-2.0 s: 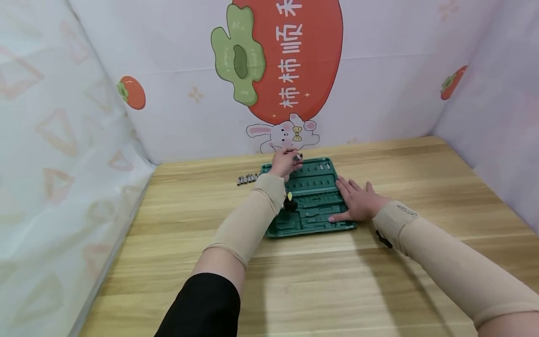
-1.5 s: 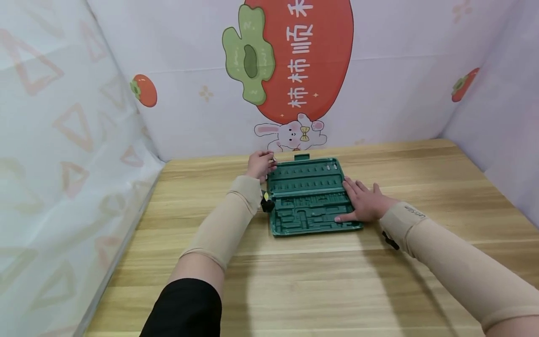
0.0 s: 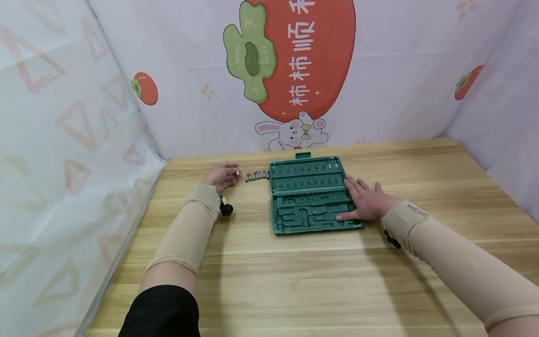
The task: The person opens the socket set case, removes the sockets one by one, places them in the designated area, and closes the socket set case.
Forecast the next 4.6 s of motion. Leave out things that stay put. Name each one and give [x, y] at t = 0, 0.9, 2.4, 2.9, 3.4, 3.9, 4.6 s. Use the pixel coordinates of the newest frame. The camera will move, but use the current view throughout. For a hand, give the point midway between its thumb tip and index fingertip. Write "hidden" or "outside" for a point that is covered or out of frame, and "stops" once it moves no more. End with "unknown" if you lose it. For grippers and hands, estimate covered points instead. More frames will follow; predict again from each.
small silver socket: [329, 166] [329, 166] [329, 166] [331, 166] [332, 166] [333, 161] [286, 153]
left hand: [237, 167] [244, 174] [308, 156] [335, 160] [335, 160] [334, 153] [286, 146]

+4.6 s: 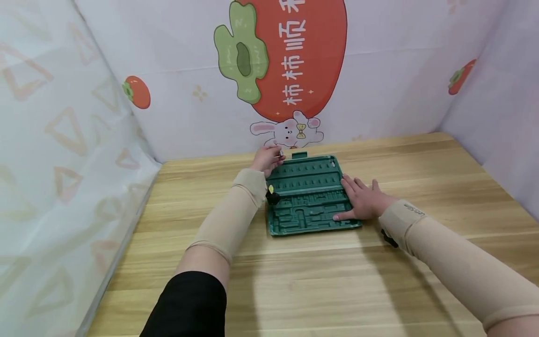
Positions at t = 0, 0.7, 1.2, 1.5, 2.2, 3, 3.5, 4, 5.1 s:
small silver socket: [281, 154] [253, 162] [237, 168] [233, 174] [233, 180] stops
left hand: [281, 147] [254, 155] [235, 162] [232, 168] [234, 175] [234, 178] [236, 166] [311, 151] [334, 159]

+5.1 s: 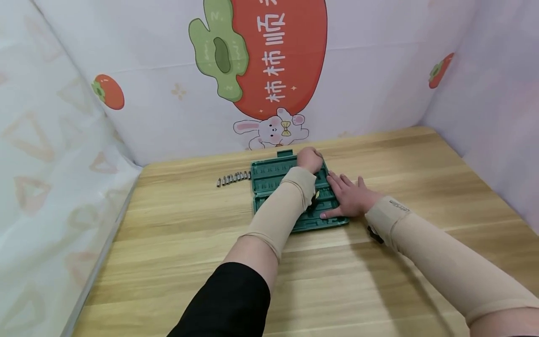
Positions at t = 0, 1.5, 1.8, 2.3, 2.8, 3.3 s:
small silver socket: hidden [214, 168] [207, 172] [203, 179] [211, 184] [214, 185]
left hand: [319, 157] [213, 160] [206, 165] [203, 174] [211, 182] [213, 184]

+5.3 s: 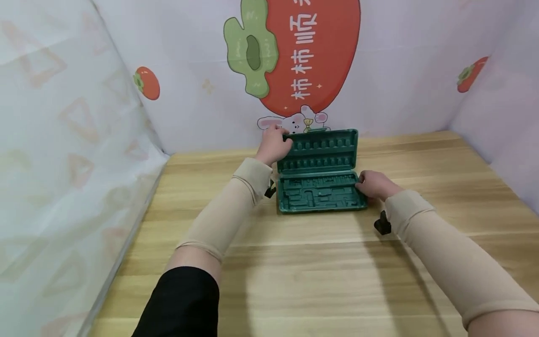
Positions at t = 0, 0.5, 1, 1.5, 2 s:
left hand: [290, 135] [290, 161] [292, 181] [312, 186] [311, 182]

